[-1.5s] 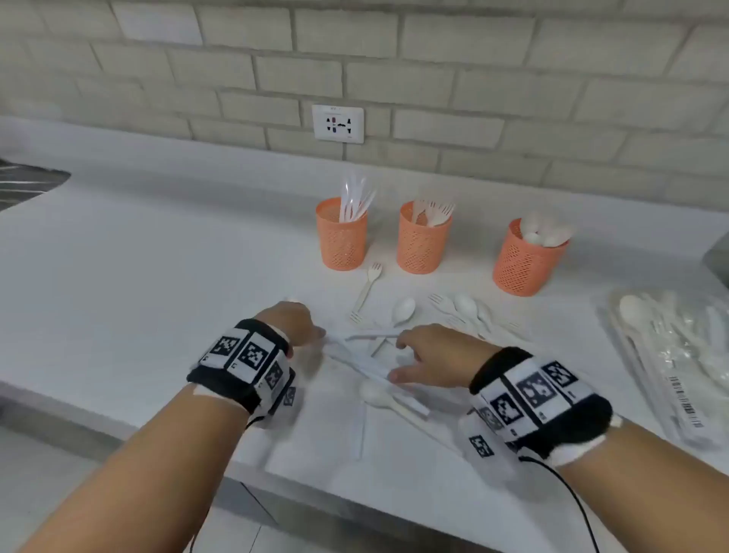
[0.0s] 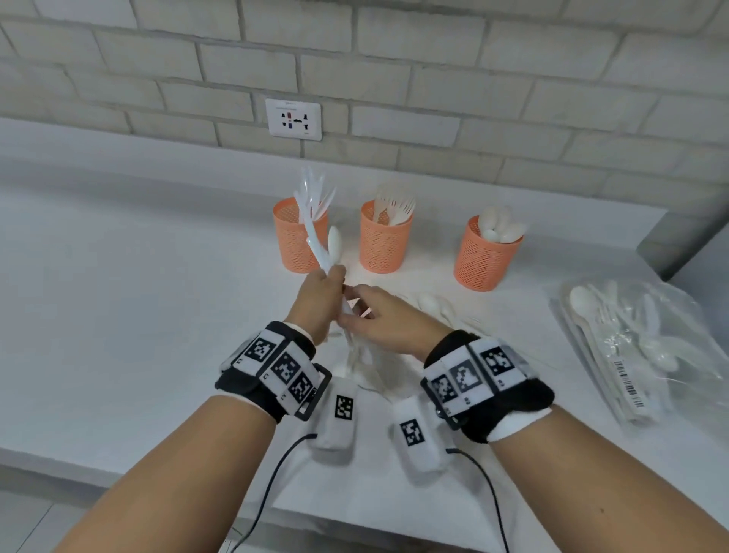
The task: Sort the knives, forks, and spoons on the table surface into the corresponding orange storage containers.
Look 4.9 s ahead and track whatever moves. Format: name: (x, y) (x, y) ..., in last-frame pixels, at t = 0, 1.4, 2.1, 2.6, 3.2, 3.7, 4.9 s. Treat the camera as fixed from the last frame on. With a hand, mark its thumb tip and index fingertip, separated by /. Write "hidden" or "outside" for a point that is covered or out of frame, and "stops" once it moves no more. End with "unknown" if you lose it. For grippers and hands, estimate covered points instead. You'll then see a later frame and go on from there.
bunch of white plastic cutlery: (330, 268) (359, 264) (379, 233) (395, 227) (386, 213) (349, 229) (256, 214)
bunch of white plastic forks and spoons: hidden (435, 275) (424, 251) (417, 244) hidden hidden hidden
pair of white plastic knives: hidden hidden hidden hidden (433, 184) (374, 194) (303, 201)
left hand: (341, 268)/(344, 284) (378, 268)/(372, 285) (428, 249)/(421, 254) (418, 231)/(421, 234) (395, 233)/(387, 227) (375, 251)/(349, 211) (275, 216)/(271, 199)
right hand: (334, 313)/(337, 298) (454, 308)/(449, 306) (400, 285)/(405, 288) (403, 270)/(416, 283) (406, 210)/(418, 216) (362, 211)/(359, 215) (308, 168)/(310, 154)

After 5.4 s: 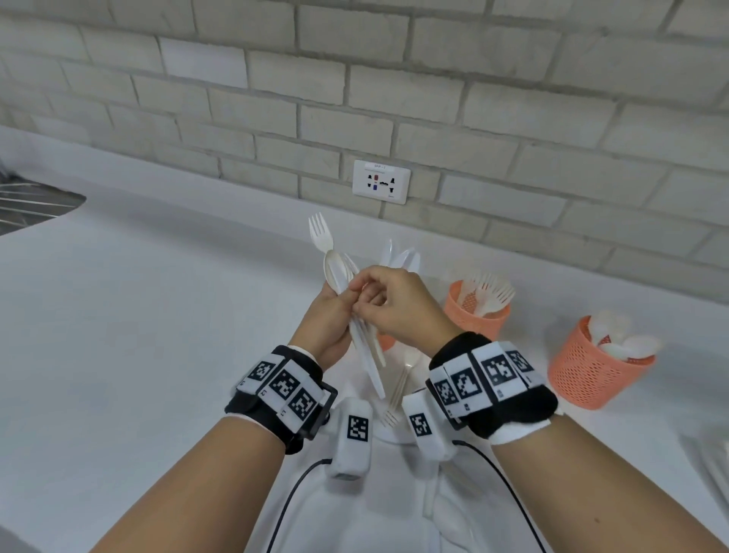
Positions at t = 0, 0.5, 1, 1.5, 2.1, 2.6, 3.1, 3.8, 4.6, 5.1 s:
bunch of white plastic cutlery: (346, 291) (352, 288) (353, 296) (361, 298) (378, 307) (404, 317) (417, 306) (529, 332) (694, 335) (677, 333)
white plastic knife: (367, 348) (384, 320) (398, 243) hidden hidden hidden hidden hidden hidden hidden
bunch of white plastic forks: hidden hidden hidden (388, 307) (402, 269) (461, 272) (519, 238) (499, 267) (479, 296) (479, 296)
left hand: (368, 283)/(374, 271) (373, 282)/(386, 283) (372, 296)/(379, 281) (383, 307)/(386, 290) (406, 319)/(422, 310) (429, 309)/(445, 305) (428, 318)/(436, 290) (533, 361)/(541, 346) (630, 366)/(580, 310) (626, 364)/(588, 319)
right hand: (358, 301)/(348, 288) (373, 281)/(366, 268) (400, 243)/(399, 231) (385, 267)/(380, 283) (383, 256)/(381, 278) (479, 240)/(461, 256) (531, 219)/(524, 223) (515, 307)/(520, 272) outside (709, 305)/(693, 282)

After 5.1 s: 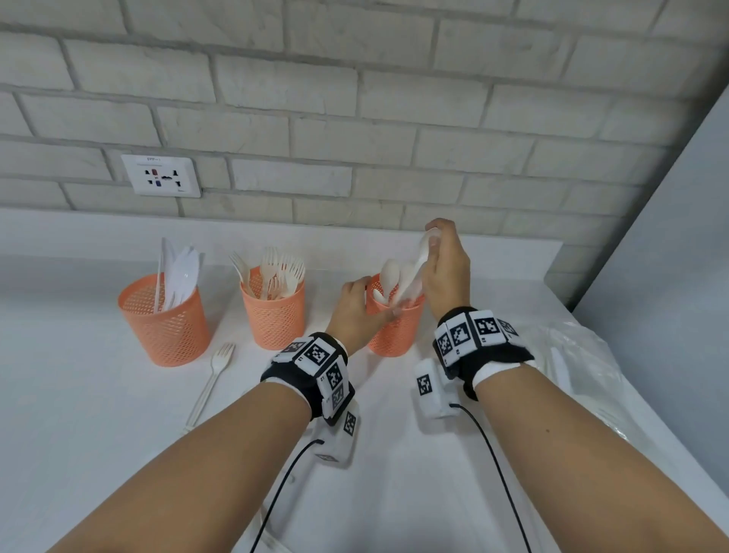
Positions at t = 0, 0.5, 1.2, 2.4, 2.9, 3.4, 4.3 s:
bunch of white plastic cutlery: (412, 274) (393, 291) (393, 291) hidden hidden hidden hidden
white plastic fork: (210, 384) (210, 384) (210, 384) (96, 408) (109, 404) (159, 394) (169, 373)
white plastic knife: hidden hidden outside (76, 454) (88, 450) (137, 428) (155, 403)
bunch of white plastic cutlery: hidden hidden (220, 462) (191, 465) (218, 484) (249, 505) (217, 396)
white plastic spoon: (293, 513) (293, 513) (293, 513) hidden hidden (302, 488) hidden
left hand: (400, 309)/(374, 277) (390, 306)/(373, 274) (202, 405)/(183, 406) (117, 414)/(119, 438) (128, 411)/(130, 437) (180, 403)/(175, 426) (225, 375)/(220, 391)
right hand: (441, 243)/(430, 226) (402, 264)/(401, 231) (262, 448)/(264, 443) (229, 473)/(237, 448) (245, 447)/(246, 426) (297, 527)/(308, 493) (230, 371)/(211, 392)

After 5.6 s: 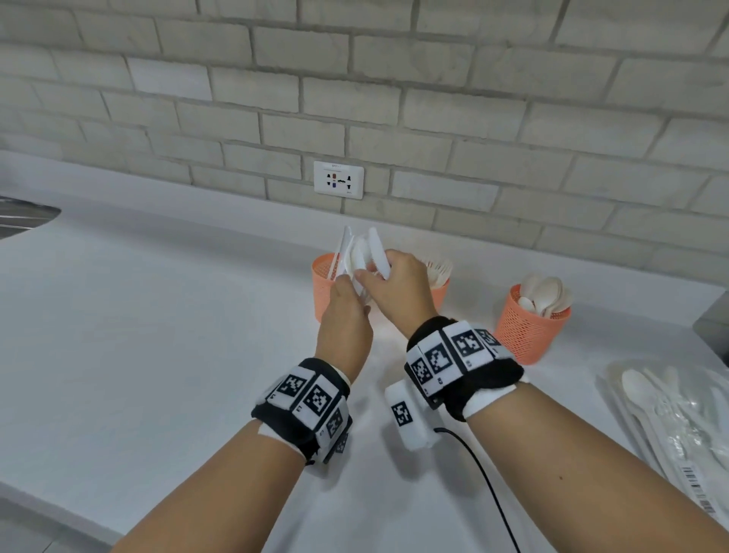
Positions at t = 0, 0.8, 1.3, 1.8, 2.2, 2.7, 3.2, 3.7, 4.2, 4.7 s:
white plastic fork: hidden hidden hidden hidden hidden (355, 261) (440, 212) (424, 267) hidden hidden
white plastic knife: (378, 257) (367, 204) (355, 218) (341, 252) (344, 258) hidden hidden hidden hidden hidden
bunch of white plastic cutlery: (358, 268) (302, 266) (301, 275) (306, 277) (317, 272) (341, 273) (381, 298) (393, 282) (468, 298) (575, 282)
left hand: (363, 295)/(361, 280) (311, 287)/(302, 281) (310, 273)/(320, 265) (317, 270)/(330, 265) (325, 262)/(341, 263) (361, 268)/(364, 287) (393, 299)/(402, 303) (399, 299)/(411, 292) (487, 317)/(485, 288) (563, 324)/(510, 272)
right hand: (356, 268)/(365, 271) (386, 171)/(386, 168) (368, 204)/(372, 199) (352, 227)/(352, 222) (333, 202)/(330, 205) (351, 245)/(354, 224) (468, 180)/(469, 171) (434, 245)/(424, 235) (477, 269)/(465, 244) (636, 256)/(628, 238)

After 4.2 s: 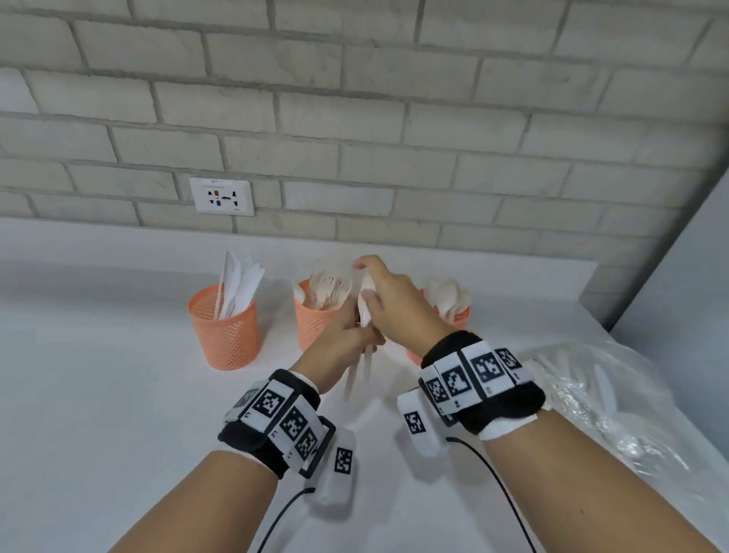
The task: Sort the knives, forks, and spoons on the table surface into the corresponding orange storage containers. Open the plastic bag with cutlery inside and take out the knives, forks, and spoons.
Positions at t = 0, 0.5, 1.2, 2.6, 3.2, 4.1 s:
clear plastic bag of cutlery: (615, 410) (615, 410) hidden (444, 507) (389, 495) (382, 448)
bunch of white plastic cutlery: (364, 319) (470, 283) hidden hidden hidden hidden
left hand: (386, 338)/(382, 305) (466, 327)/(413, 278) (512, 295)/(475, 259) (382, 287)/(394, 302) (296, 239)/(304, 232) (253, 219)/(258, 220)
right hand: (369, 287)/(354, 260) (519, 252)/(510, 234) (535, 281)/(552, 253) (411, 381)/(424, 344) (401, 257)/(395, 243) (485, 245)/(495, 256)

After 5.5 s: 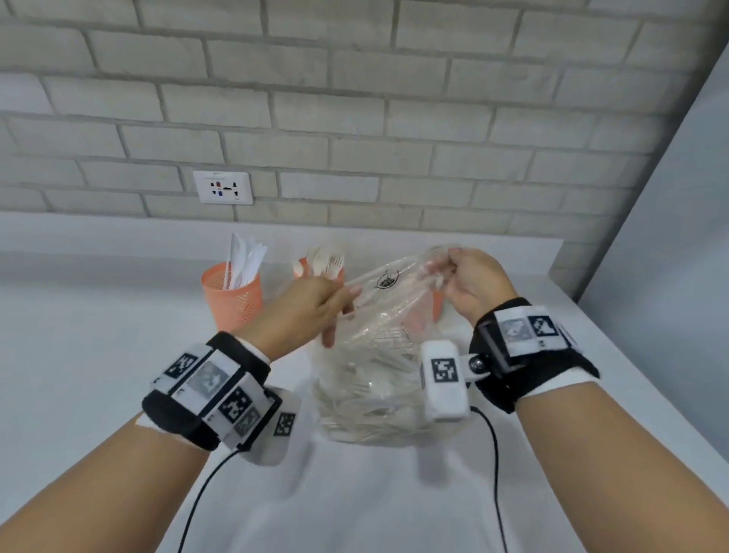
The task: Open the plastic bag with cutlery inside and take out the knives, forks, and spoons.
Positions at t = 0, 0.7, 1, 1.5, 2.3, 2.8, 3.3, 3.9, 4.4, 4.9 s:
clear plastic bag of cutlery: (376, 359) (368, 382) (369, 388) (343, 350) (339, 390) (333, 375) (325, 364) (329, 365) (332, 368) (332, 373)
left hand: (362, 287)/(355, 307) (311, 311)/(324, 305) (320, 362)/(319, 373) (280, 319)/(281, 311) (292, 349)/(307, 349) (288, 381)/(303, 319) (288, 359)/(295, 307) (285, 348)/(305, 304) (292, 349)/(309, 304) (283, 351)/(296, 303)
right hand: (446, 258)/(440, 252) (412, 337)/(407, 337) (424, 329)/(411, 317) (410, 293)/(395, 295) (336, 354)/(324, 357) (340, 390)/(336, 331) (342, 379)/(318, 341) (352, 369)/(340, 345) (336, 370)/(324, 345) (330, 366)/(322, 336)

